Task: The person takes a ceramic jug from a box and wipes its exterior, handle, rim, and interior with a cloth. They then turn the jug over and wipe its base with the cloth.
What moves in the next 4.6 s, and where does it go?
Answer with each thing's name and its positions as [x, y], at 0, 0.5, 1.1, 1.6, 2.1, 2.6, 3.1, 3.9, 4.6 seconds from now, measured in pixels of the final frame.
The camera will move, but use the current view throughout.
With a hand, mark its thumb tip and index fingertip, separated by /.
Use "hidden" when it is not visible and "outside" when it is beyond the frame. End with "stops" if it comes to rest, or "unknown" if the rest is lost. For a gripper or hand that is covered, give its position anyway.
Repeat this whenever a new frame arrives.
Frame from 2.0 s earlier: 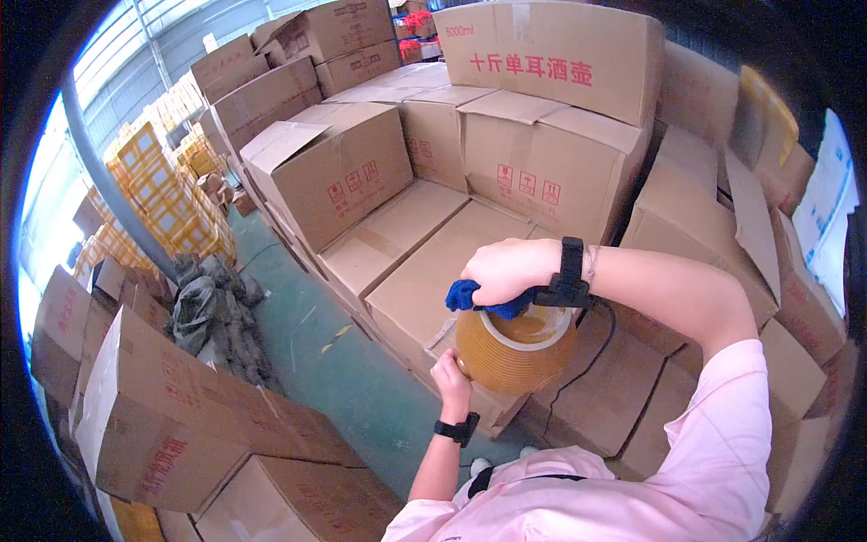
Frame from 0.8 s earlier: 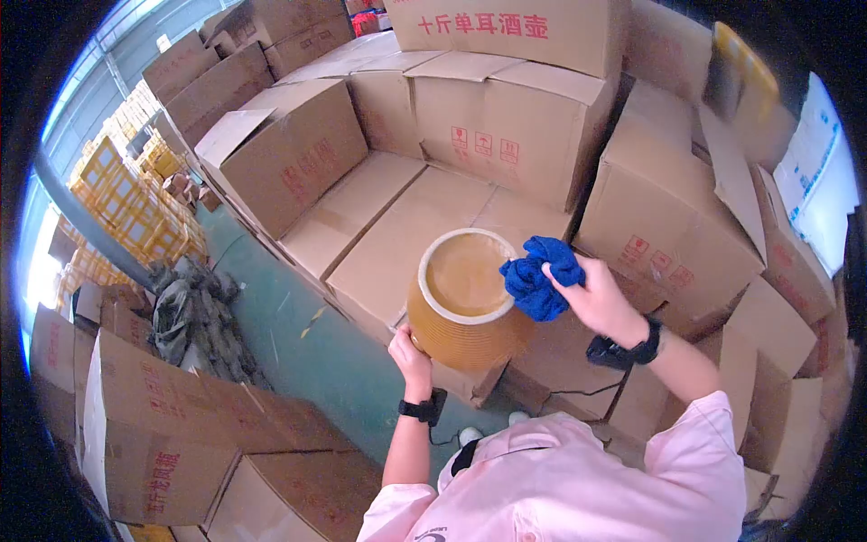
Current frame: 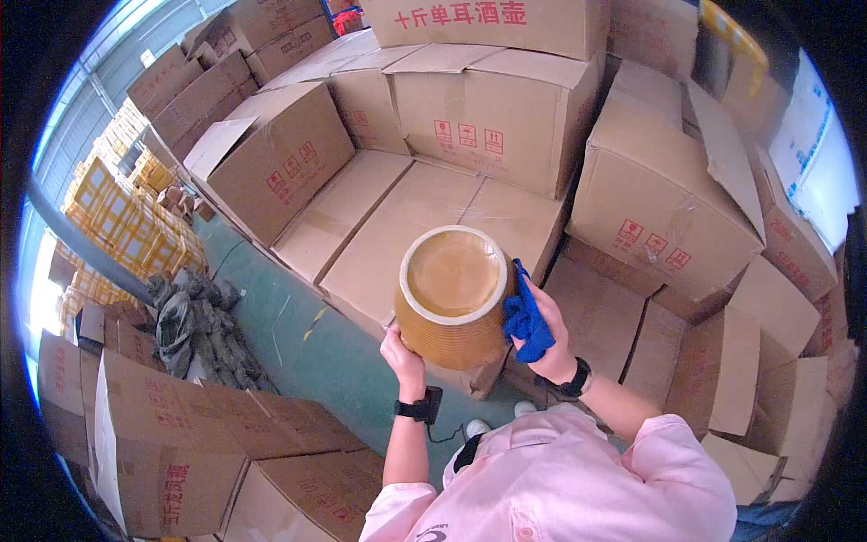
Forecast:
brown ceramic jug: [455, 298] [447, 294] [457, 294] [461, 300] [459, 295] [456, 294] [464, 297] [470, 311] [465, 300]
blue cloth: [526, 317] [506, 320] [467, 351] [539, 277] [459, 364] [477, 360] [517, 233] [406, 313] [469, 215]
right hand: [512, 333]/[530, 294] [486, 343]/[505, 302] [473, 367]/[455, 356] [524, 283]/[531, 258] [463, 379]/[445, 369] [482, 372]/[470, 361] [492, 220]/[491, 233] [430, 320]/[421, 320] [438, 206]/[446, 218]

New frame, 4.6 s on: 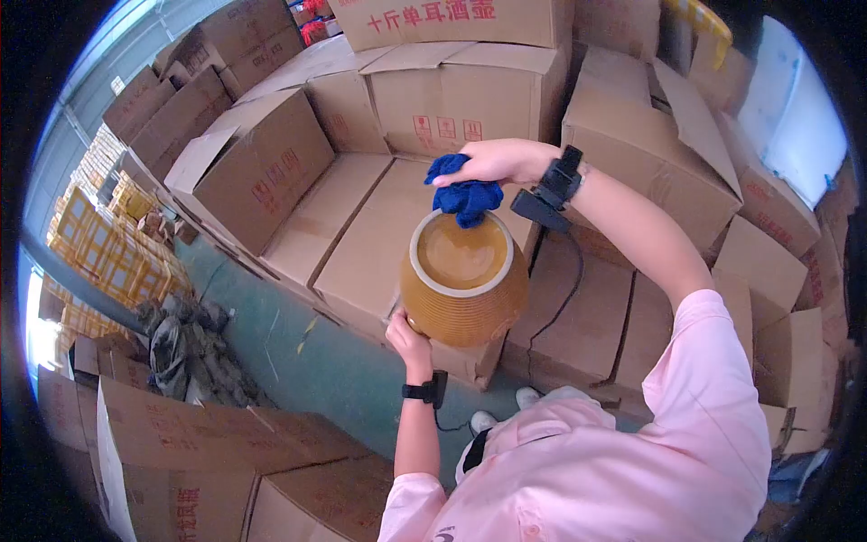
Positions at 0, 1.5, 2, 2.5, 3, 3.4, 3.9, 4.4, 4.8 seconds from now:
brown ceramic jug: [463, 279] [457, 290] [462, 282] [462, 282] [462, 277] [464, 273] [469, 296] [464, 280] [466, 277]
blue cloth: [463, 191] [450, 240] [488, 213] [528, 259] [496, 324] [409, 308] [389, 309] [409, 222] [461, 195]
right hand: [433, 185]/[441, 197] [480, 255]/[440, 242] [502, 222]/[478, 207] [526, 268]/[524, 242] [492, 347]/[480, 334] [453, 349]/[436, 336] [403, 297]/[404, 288] [401, 232]/[404, 238] [452, 197]/[440, 202]

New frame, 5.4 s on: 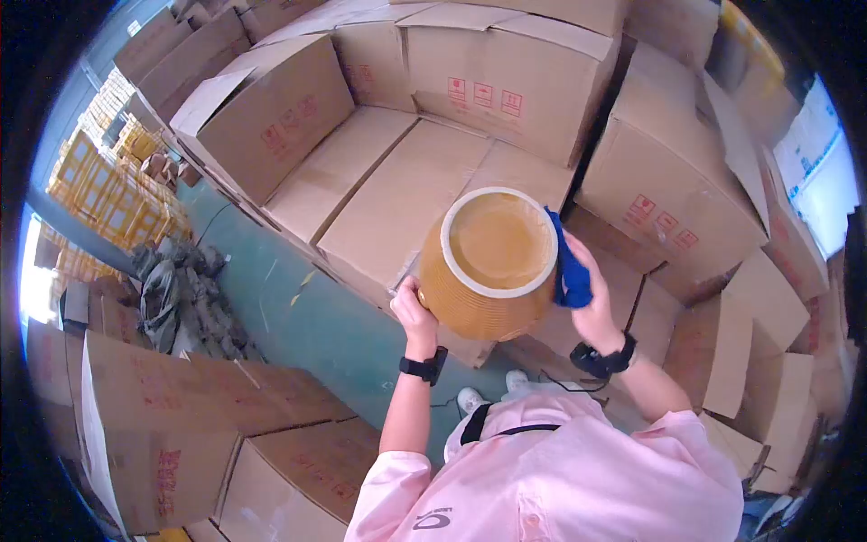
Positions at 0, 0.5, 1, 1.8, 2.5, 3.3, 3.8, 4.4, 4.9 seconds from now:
blue cloth: [568, 267] [457, 335] [485, 338] [528, 177] [478, 170] [475, 190] [559, 249] [496, 205] [482, 244]
left hand: [409, 284]/[421, 282] [409, 283]/[425, 284] [408, 286]/[424, 283] [414, 292]/[422, 281] [415, 291]/[429, 295] [402, 300]/[421, 288] [401, 297]/[422, 288] [411, 292]/[423, 282] [413, 294]/[424, 297]
right hand: [564, 277]/[566, 245] [470, 360]/[453, 343] [499, 354]/[482, 346] [505, 159]/[486, 169] [464, 165]/[453, 175] [465, 196]/[454, 204] [556, 234]/[544, 225] [504, 239]/[483, 201] [516, 273]/[472, 254]

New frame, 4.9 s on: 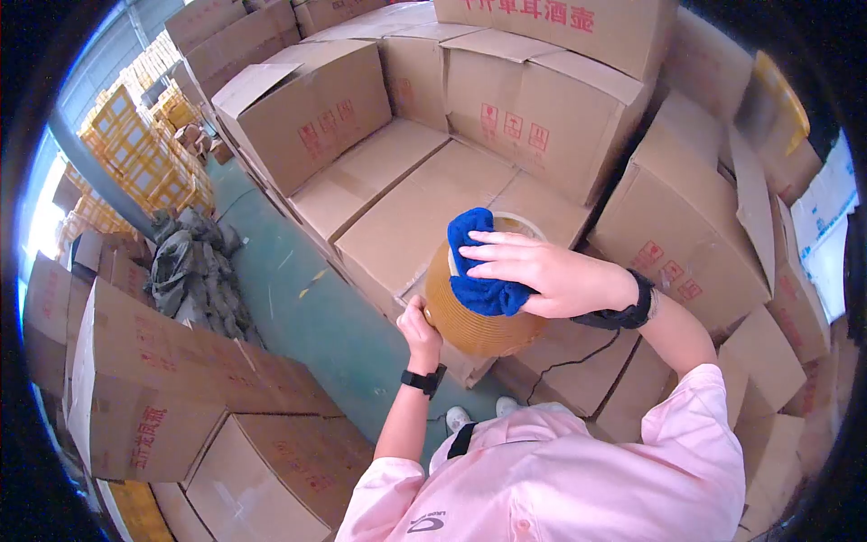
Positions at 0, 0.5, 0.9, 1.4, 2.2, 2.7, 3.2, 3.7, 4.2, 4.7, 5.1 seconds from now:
brown ceramic jug: [488, 293] [489, 290] [490, 281] [488, 283] [491, 279] [488, 279] [493, 282] [498, 301] [495, 275] [485, 287] [479, 292]
blue cloth: [482, 266] [499, 253] [550, 236] [545, 321] [438, 313] [556, 261] [500, 210] [435, 306] [477, 333] [563, 223] [529, 238]
right hand: [511, 296]/[472, 273] [536, 278]/[499, 271] [575, 254]/[545, 231] [517, 355]/[539, 313] [456, 355]/[437, 337] [557, 255]/[551, 231] [486, 211]/[495, 217] [429, 303]/[432, 292] [517, 362]/[500, 354] [566, 238]/[560, 218] [525, 235]/[523, 219]

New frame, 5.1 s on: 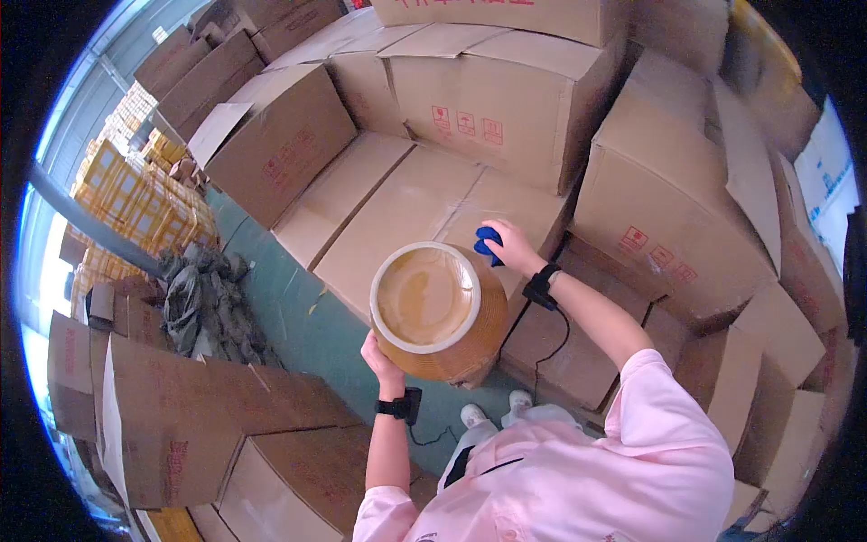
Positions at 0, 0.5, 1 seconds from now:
right hand: [486, 241]/[483, 224] [504, 287]/[495, 298] [496, 274]/[466, 288]

